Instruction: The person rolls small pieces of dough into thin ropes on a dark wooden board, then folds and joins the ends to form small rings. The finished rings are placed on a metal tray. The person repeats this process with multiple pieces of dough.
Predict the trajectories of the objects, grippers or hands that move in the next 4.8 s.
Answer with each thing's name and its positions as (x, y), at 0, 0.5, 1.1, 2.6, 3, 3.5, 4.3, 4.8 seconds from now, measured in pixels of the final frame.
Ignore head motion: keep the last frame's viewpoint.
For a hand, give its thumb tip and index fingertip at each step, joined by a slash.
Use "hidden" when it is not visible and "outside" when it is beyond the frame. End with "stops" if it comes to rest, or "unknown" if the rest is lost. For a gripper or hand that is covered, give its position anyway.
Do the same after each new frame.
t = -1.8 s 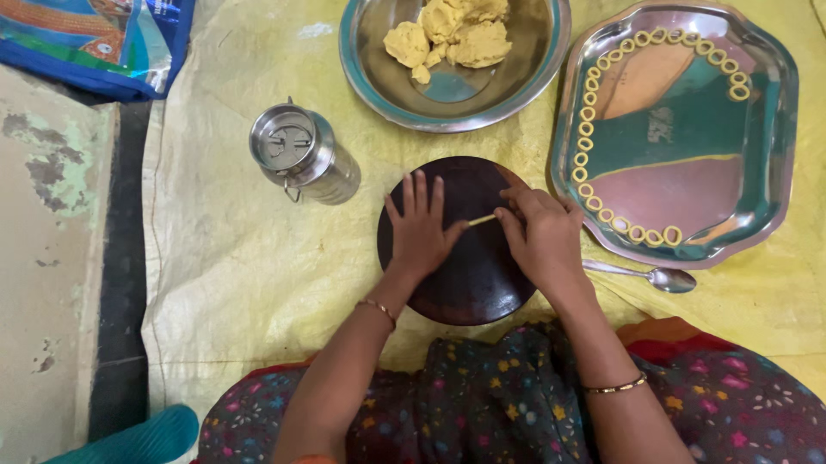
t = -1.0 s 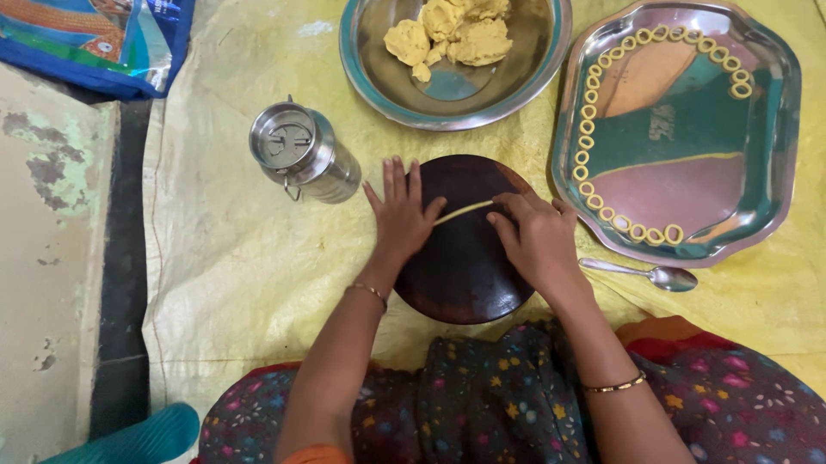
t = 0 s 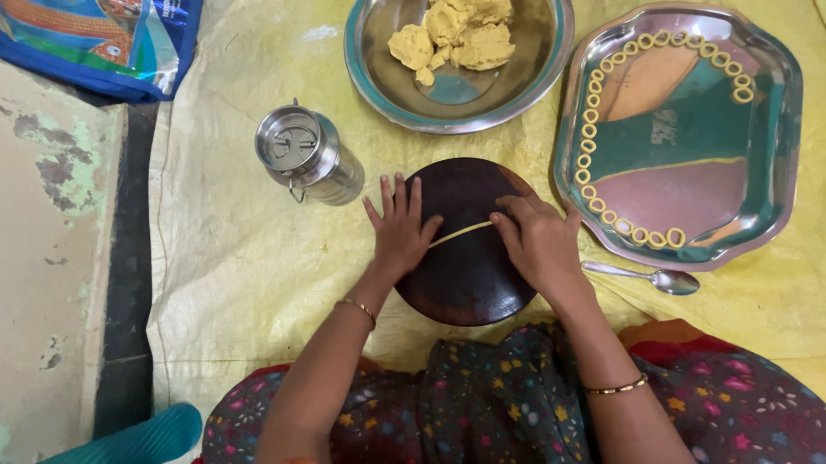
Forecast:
thin yellow dough rope: (449, 237) (459, 265) (445, 246) (455, 252) (466, 266) (459, 247) (460, 249) (461, 272)
left hand: (442, 217)/(416, 177) (476, 283)/(456, 224) (502, 205)/(465, 163) (515, 194)/(489, 159) (550, 247)/(541, 198) (525, 192)/(499, 153) (525, 199)/(496, 160) (542, 268)/(526, 216)
right hand: (495, 216)/(502, 205) (498, 210)/(503, 201) (509, 201)/(511, 196) (524, 199)/(520, 196) (541, 188)/(538, 186) (533, 190)/(531, 190) (531, 193)/(531, 190) (526, 195)/(526, 192)

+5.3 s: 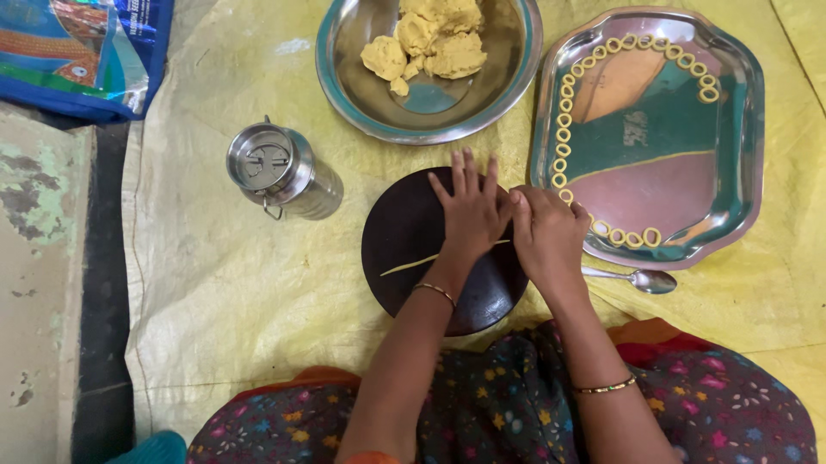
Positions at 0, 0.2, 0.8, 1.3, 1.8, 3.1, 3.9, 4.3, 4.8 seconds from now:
thin yellow dough rope: (441, 255) (448, 265) (450, 251) (449, 273) (449, 269) (447, 242) (444, 266) stops
left hand: (515, 195)/(491, 157) (524, 238)/(514, 194) (508, 201)/(486, 158) (523, 270)/(509, 217) (496, 249)/(473, 200) (447, 235)/(422, 188) (402, 260)/(368, 218) (410, 301)/(378, 262) (399, 290)/(372, 260)
right hand: (518, 195)/(516, 194) (515, 197)/(513, 193) (513, 194)/(512, 192) (505, 201)/(505, 198) (503, 199)/(505, 196) (494, 207)/(494, 199) (484, 218)/(485, 211) (478, 225)/(484, 216) (475, 239)/(487, 229)

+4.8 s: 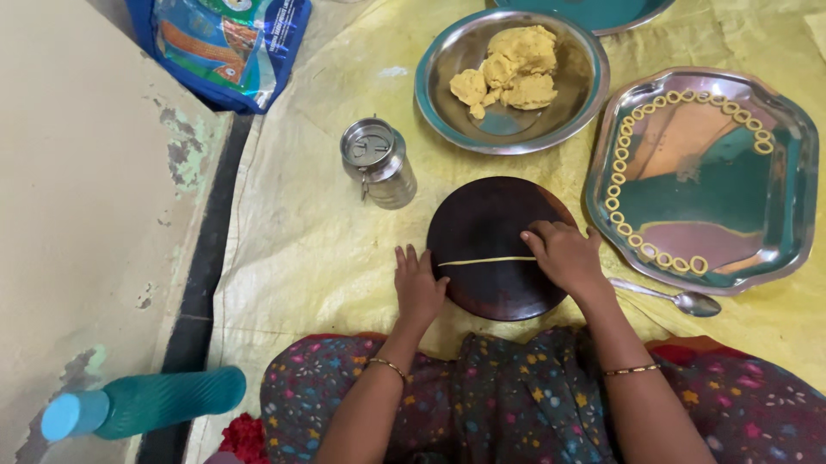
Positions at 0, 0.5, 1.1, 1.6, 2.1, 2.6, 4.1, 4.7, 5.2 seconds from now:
thin yellow dough rope: (488, 260) (486, 260) (488, 257) (487, 262) (488, 254) (491, 265) (485, 242) (491, 261) (488, 267)
left hand: (448, 279)/(428, 251) (475, 293)/(440, 261) (473, 289)/(447, 255) (477, 306)/(449, 263) (466, 232)/(433, 202) (500, 277)/(485, 232) (493, 228)/(481, 187) (490, 224)/(473, 185) (544, 273)/(533, 227)
right hand: (525, 234)/(534, 231) (521, 242)/(531, 236) (521, 242)/(531, 237) (519, 242)/(530, 237) (522, 239)/(531, 234) (525, 230)/(535, 216) (525, 224)/(532, 215) (529, 222)/(536, 214) (536, 217)/(540, 209)

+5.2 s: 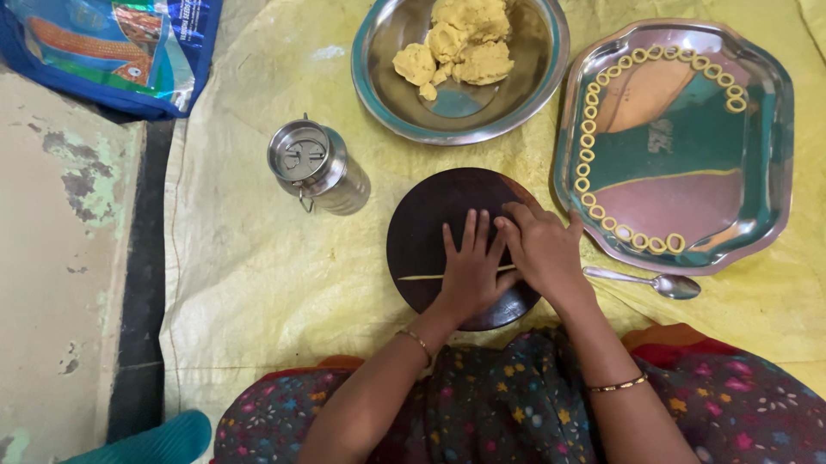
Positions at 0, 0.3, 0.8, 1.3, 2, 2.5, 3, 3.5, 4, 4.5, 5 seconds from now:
thin yellow dough rope: (460, 273) (457, 269) (462, 257) (473, 271) (473, 266) (473, 263) (474, 251) (472, 251) (471, 251) (465, 249) (461, 247)
left hand: (520, 274)/(504, 224) (518, 260)/(500, 210) (535, 236)/(514, 189) (492, 301)/(459, 247) (458, 315)/(424, 268) (460, 300)/(418, 259) (456, 286)/(412, 249) (459, 287)/(415, 248) (466, 292)/(425, 249) (460, 281)/(413, 241) (457, 278)/(414, 239)
right hand: (502, 220)/(508, 208) (500, 220)/(505, 208) (537, 197)/(540, 186) (532, 200)/(535, 194) (528, 202)/(536, 198) (526, 206)/(536, 201) (523, 209)/(530, 192) (512, 214)/(530, 205) (492, 237)/(506, 190) stops

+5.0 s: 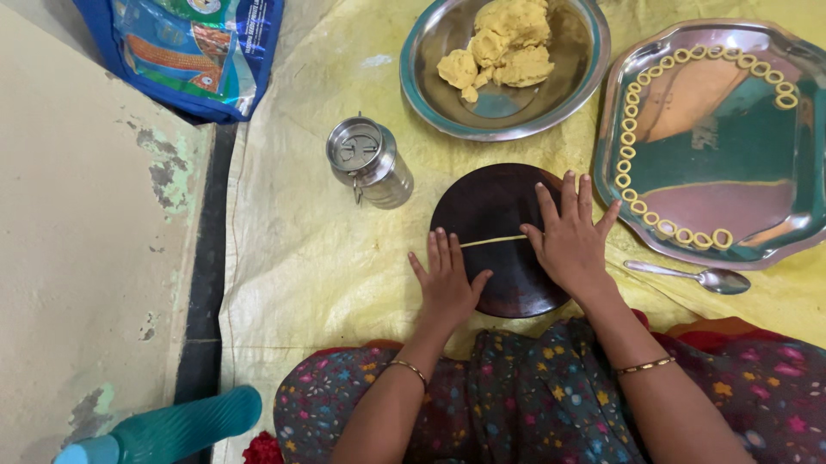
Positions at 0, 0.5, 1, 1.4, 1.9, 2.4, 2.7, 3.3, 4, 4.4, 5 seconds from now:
left hand: (490, 271)/(450, 233) (491, 271)/(457, 235) (491, 272)/(452, 238) (498, 286)/(457, 251) (487, 286)/(444, 251) (492, 283)/(454, 246) (485, 272)/(449, 239) (487, 276)/(448, 242) (546, 279)/(514, 234) (565, 216)/(538, 175) (589, 281)/(593, 227)
right hand: (524, 227)/(542, 186) (523, 227)/(543, 184) (522, 227)/(544, 184) (522, 227)/(544, 184) (524, 227)/(545, 185) (523, 229)/(545, 188) (524, 229)/(546, 188) (532, 224)/(556, 182) (583, 186)/(625, 151) (614, 170)/(664, 144) (596, 176)/(642, 147)

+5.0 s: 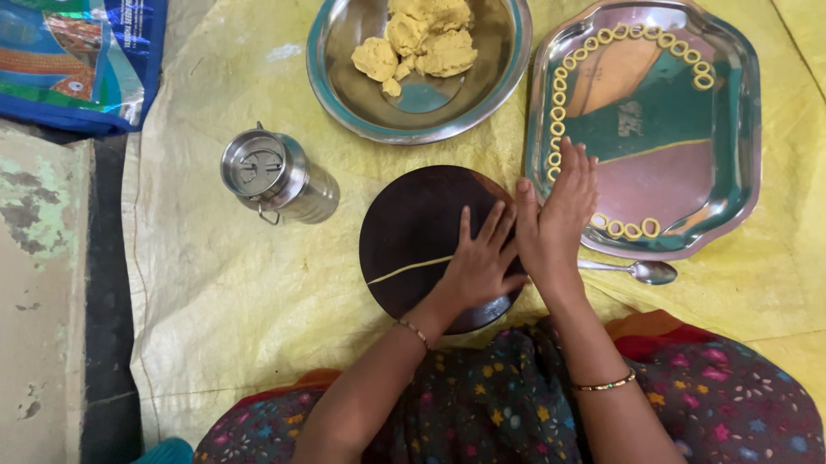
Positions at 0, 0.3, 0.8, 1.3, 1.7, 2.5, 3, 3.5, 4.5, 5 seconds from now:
thin yellow dough rope: (438, 260) (435, 238) (447, 253) (443, 252) (446, 255) (442, 239) (442, 240) (440, 242) stops
left hand: (529, 281)/(528, 225) (524, 207)/(514, 162) (550, 240)/(539, 186) (531, 228)/(524, 180) (535, 230)/(529, 186) (407, 279)/(368, 250) (409, 275)/(378, 254) (416, 278)/(379, 247) (424, 288)/(385, 251) (425, 288)/(384, 254)
right hand: (522, 180)/(569, 143) (524, 181)/(570, 144) (519, 183)/(563, 144) (519, 184)/(561, 145) (515, 188)/(556, 147) (503, 190)/(526, 158) (493, 200)/(510, 168) (489, 203)/(506, 174) (486, 208)/(501, 180) (485, 209)/(499, 184)

